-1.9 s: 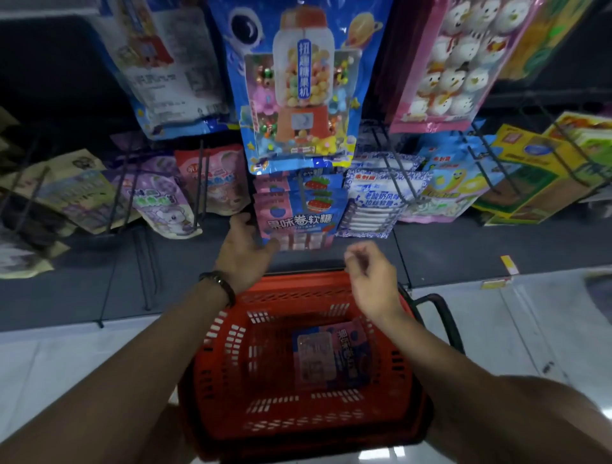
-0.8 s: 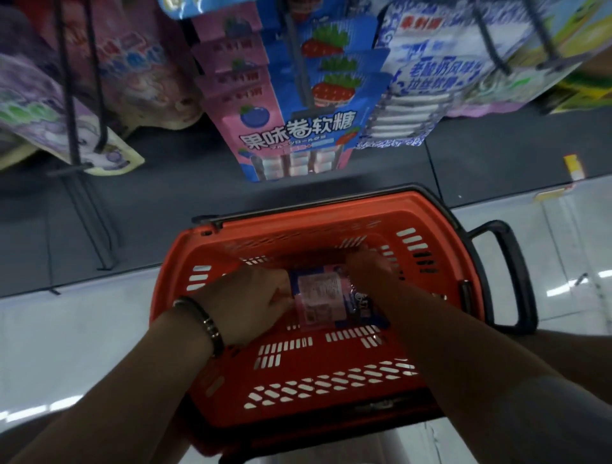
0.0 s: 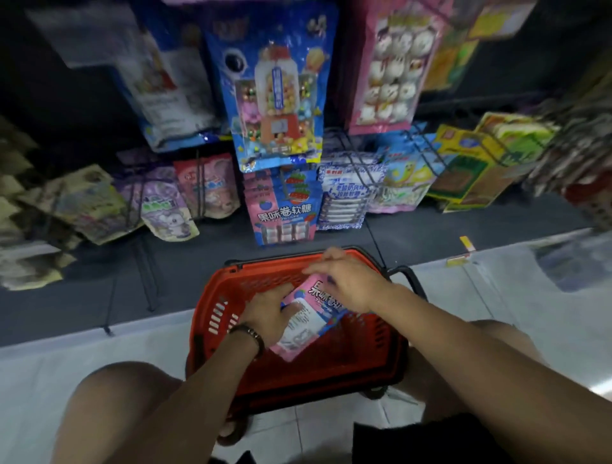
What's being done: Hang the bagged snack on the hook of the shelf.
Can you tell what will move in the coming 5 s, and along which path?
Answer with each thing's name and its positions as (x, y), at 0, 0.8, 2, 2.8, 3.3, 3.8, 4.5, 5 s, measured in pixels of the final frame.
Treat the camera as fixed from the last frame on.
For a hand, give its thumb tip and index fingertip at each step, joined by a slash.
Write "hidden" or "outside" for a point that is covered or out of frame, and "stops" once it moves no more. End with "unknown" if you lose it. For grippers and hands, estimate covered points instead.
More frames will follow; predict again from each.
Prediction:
pink and blue fruit roll candy bag: (309, 316) (302, 270) (301, 225) (294, 213) (288, 213) (287, 208) (282, 193) (286, 197)
left hand: (298, 304)/(295, 293) (269, 273)/(249, 269) (265, 227)/(271, 224) (269, 206)/(276, 207) (264, 201)/(253, 213) (289, 239)/(274, 196) (293, 220)/(278, 186) (318, 235)/(298, 210)
right hand: (325, 284)/(308, 274) (328, 273)/(324, 262) (330, 215)/(335, 222) (315, 198)/(312, 208) (311, 206)/(321, 205) (301, 233)/(303, 199) (298, 211)/(295, 188) (335, 217)/(332, 210)

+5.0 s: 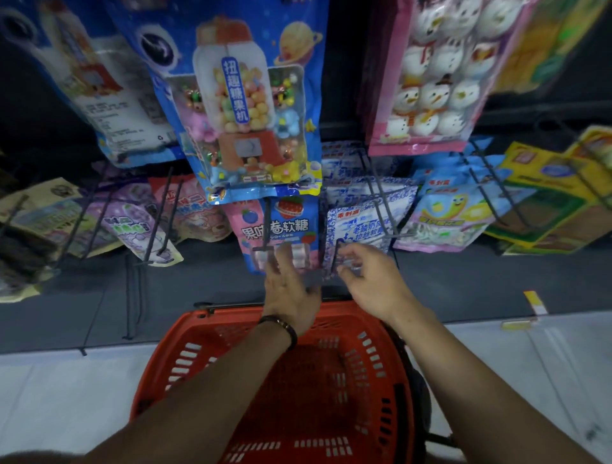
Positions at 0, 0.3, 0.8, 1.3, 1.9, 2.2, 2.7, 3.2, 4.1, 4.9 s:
blue and white yogurt candy bag: (363, 230) (369, 230) (370, 204) (349, 226) stops
blue gumball machine candy bag: (234, 91) (234, 91) (234, 91) (234, 91) (234, 91) (239, 97) (253, 88) (237, 89) (253, 124) (253, 124)
left hand: (314, 288)/(292, 249) (362, 285)/(352, 225) (361, 248)/(346, 196) (352, 270)/(345, 244) (238, 254)/(258, 203) (221, 199)/(241, 126) (203, 165)/(231, 100) (174, 204)/(197, 120) unknown
right hand: (340, 267)/(337, 254) (379, 256)/(386, 234) (373, 243)/(383, 206) (376, 252)/(378, 228) (328, 239)/(318, 164) (318, 193)/(265, 118) (306, 156)/(267, 73) (294, 159)/(252, 69) unknown

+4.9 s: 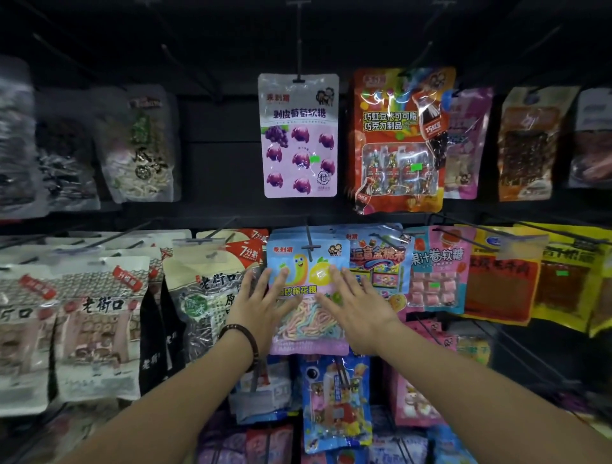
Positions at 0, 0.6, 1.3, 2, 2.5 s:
cream and clear sunflower seed bag: (210, 298) (215, 298) (226, 291) (219, 289) (216, 293)
white illustrated sunflower seed bag: (103, 325) (103, 325) (103, 325) (103, 325) (116, 322)
left hand: (275, 326)/(301, 286) (233, 355)/(246, 301) (237, 346)/(222, 281) (183, 335)/(187, 312) (135, 394)/(102, 311)
right hand: (353, 327)/(317, 284) (291, 333)/(269, 290) (246, 328)/(235, 274) (202, 337)/(200, 292) (120, 356)/(121, 293)

